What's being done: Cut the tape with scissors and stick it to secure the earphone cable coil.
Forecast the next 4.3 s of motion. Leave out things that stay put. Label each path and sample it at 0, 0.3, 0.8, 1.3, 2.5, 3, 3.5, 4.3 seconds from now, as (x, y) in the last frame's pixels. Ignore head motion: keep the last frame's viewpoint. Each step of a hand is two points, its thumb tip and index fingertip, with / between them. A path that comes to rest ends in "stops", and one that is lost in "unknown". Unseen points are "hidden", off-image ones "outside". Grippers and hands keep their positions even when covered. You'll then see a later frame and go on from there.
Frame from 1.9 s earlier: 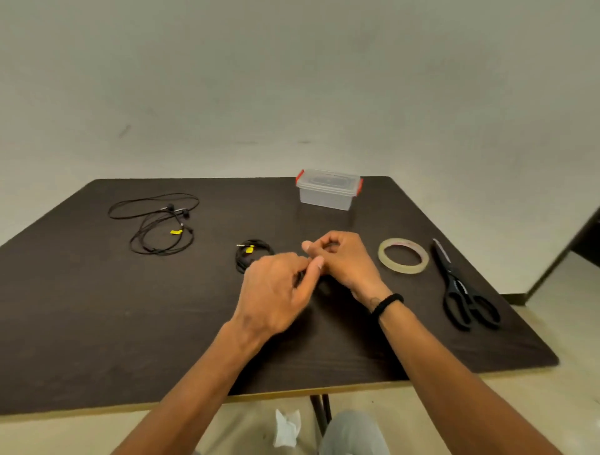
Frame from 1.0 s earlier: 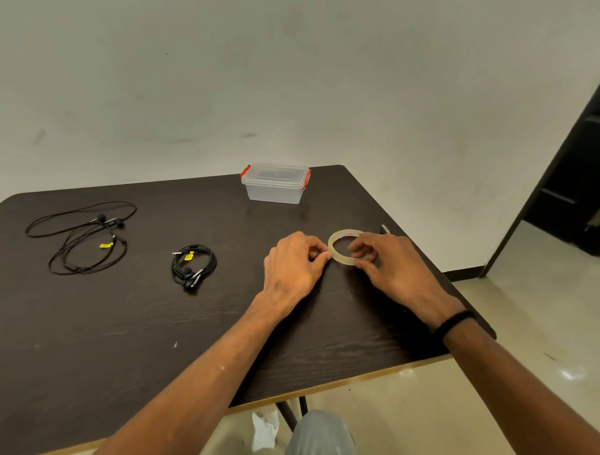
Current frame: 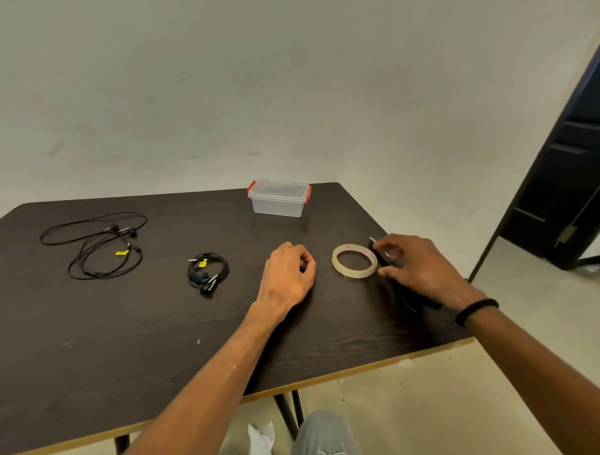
black scissors: (397, 278) (404, 280) (419, 250) (368, 262) (360, 284) (358, 298) (372, 303) (372, 303)
small strip of clear tape: hidden (322, 269) hidden hidden hidden (299, 251) (303, 265) (231, 252)
left hand: (312, 261)/(311, 265) (312, 263)/(315, 260) (311, 261)/(315, 258) (310, 258)/(311, 257) (298, 254)/(303, 255) (296, 249)/(300, 249) (296, 270)/(298, 262) (199, 256)/(200, 254)
right hand: (379, 273)/(377, 253) (415, 297)/(427, 287) (431, 272)/(430, 251) (388, 284)/(379, 244) (369, 292)/(368, 279) (372, 316)/(367, 299) (309, 290)/(302, 261) (237, 257)/(244, 237)

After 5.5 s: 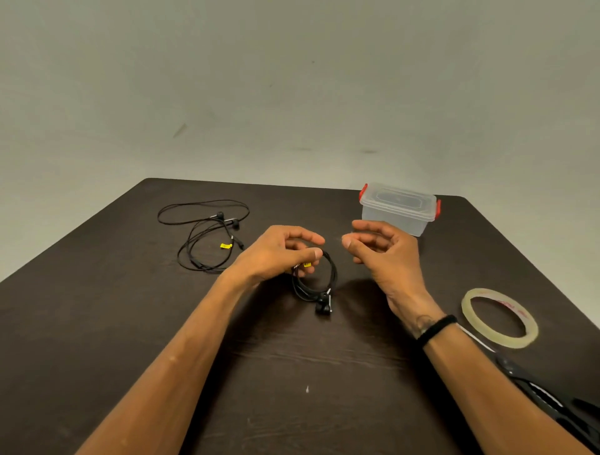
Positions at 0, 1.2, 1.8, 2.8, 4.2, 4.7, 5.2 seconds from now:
black earphones with yellow tag: (315, 278) (315, 265) (314, 257) (327, 259) stops
left hand: (319, 252)/(322, 244) (323, 231)/(327, 233) (324, 225)/(328, 227) (335, 237)/(341, 236) (334, 230)/(337, 230) (331, 227)/(334, 228) (332, 225)/(333, 227)
right hand: (346, 241)/(354, 226) (334, 249)/(335, 240) (352, 225)/(333, 241) (337, 250)/(347, 247) (331, 242)/(348, 233) (339, 248)/(353, 230) (339, 242)/(356, 227)

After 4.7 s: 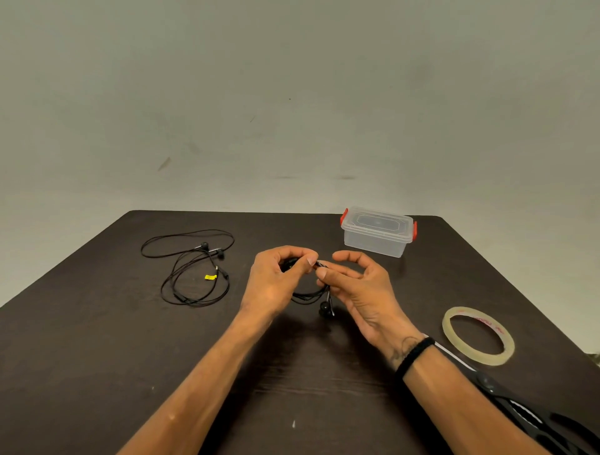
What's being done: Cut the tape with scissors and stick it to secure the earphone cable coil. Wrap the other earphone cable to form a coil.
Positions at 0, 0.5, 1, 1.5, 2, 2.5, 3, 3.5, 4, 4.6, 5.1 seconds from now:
black earphones with yellow tag: (307, 284) (309, 284) (301, 277) (309, 272) (313, 276) (294, 309) (134, 376) (57, 411) stops
black earphones with yellow tag: (192, 265) (192, 265) (192, 265) (192, 265) (192, 265) (192, 265) (192, 265) (192, 265) (200, 266) (235, 270) (230, 270)
small strip of clear tape: (318, 265) (318, 263) (310, 255) (317, 250) (320, 256) (294, 287) (133, 347) hidden hidden hidden hidden
left hand: (312, 255)/(315, 255) (313, 253)/(314, 254) (300, 246)/(302, 245) (287, 240)/(301, 246) (291, 248)/(298, 261) (264, 288)/(271, 303) (91, 357)/(99, 366) (22, 363)/(23, 359) (216, 356)/(210, 341) (264, 300)/(259, 298) (239, 280)/(240, 283)
right hand: (320, 275)/(334, 256) (321, 269)/(336, 254) (316, 269)/(322, 258) (327, 268)/(330, 259) (331, 270)/(333, 263) (309, 292)/(311, 292) (152, 343)/(159, 357) (115, 350)/(118, 360) (225, 313)/(217, 299) (302, 277)/(301, 278) (259, 293)/(255, 276)

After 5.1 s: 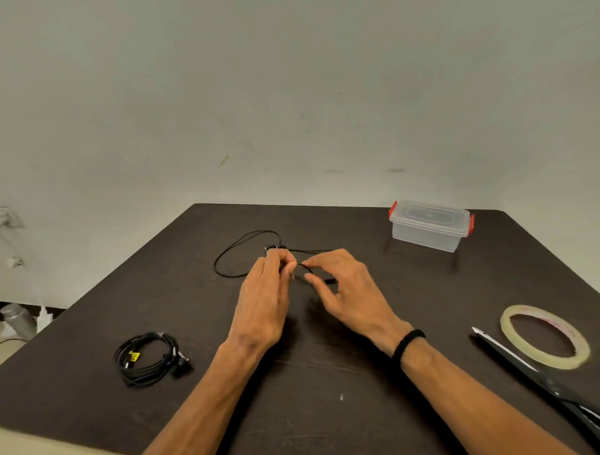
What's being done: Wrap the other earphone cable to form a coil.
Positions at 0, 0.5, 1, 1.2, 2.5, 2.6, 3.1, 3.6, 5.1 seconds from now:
black earphones with yellow tag: (281, 257) (287, 264) (286, 262) (294, 267) (301, 280) (299, 280) (304, 277) (308, 282) (322, 254)
left hand: (291, 264)/(292, 267) (289, 263)/(292, 265) (297, 262)/(289, 284) (283, 255)/(277, 271) (296, 265)/(290, 269) (295, 265)/(290, 269) (295, 263)/(290, 267) (297, 265)/(293, 271) (297, 259)/(291, 263)
right hand: (308, 277)/(305, 262) (316, 270)/(303, 265) (315, 259)/(322, 280) (362, 240)/(360, 257) (376, 250)/(368, 240) (339, 257)/(332, 243) (353, 247)/(350, 245) (316, 274)/(308, 257) (360, 250)/(356, 251)

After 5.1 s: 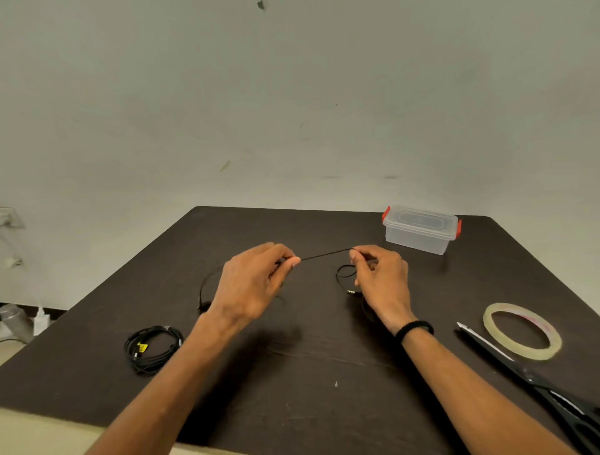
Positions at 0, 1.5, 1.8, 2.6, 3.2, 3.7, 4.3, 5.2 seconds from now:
black earphones with yellow tag: (319, 255) (307, 243) (294, 248) (329, 283) (292, 276) (299, 286) (338, 299) (345, 288)
left hand: (296, 258)/(290, 261) (243, 242)/(230, 261) (210, 242)/(200, 260) (337, 298)/(336, 277) (212, 302)/(203, 300) (235, 296)/(220, 294) (281, 295)/(283, 290) (319, 217)/(319, 248)
right hand: (354, 250)/(351, 252) (369, 244)/(362, 252) (350, 251)/(349, 254) (364, 256)/(366, 244) (390, 282)/(380, 248) (361, 311)/(342, 284) (275, 279)/(265, 289) (329, 233)/(324, 239)

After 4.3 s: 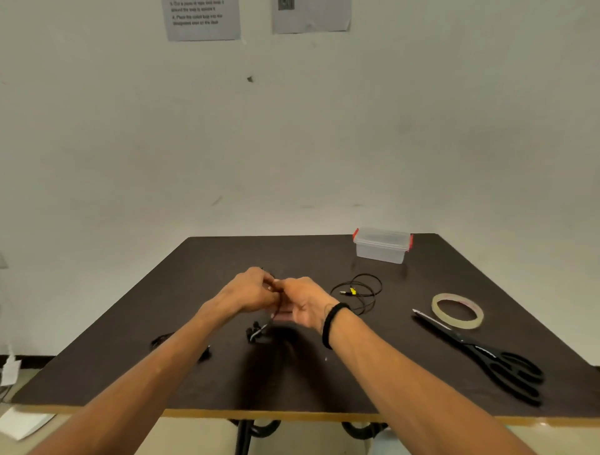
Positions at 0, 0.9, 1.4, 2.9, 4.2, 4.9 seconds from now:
black earphones with yellow tag: (323, 296) (328, 288) (307, 288) (321, 272) (319, 279) (336, 261)
left hand: (279, 296)/(280, 293) (304, 235)/(305, 260) (270, 228)/(268, 265) (321, 267)/(325, 274) (316, 239)/(307, 265) (319, 263)/(321, 284)
right hand: (273, 284)/(267, 291) (313, 246)/(310, 251) (305, 256)/(309, 265) (323, 244)/(310, 241) (312, 265)/(318, 287) (356, 222)/(323, 233)

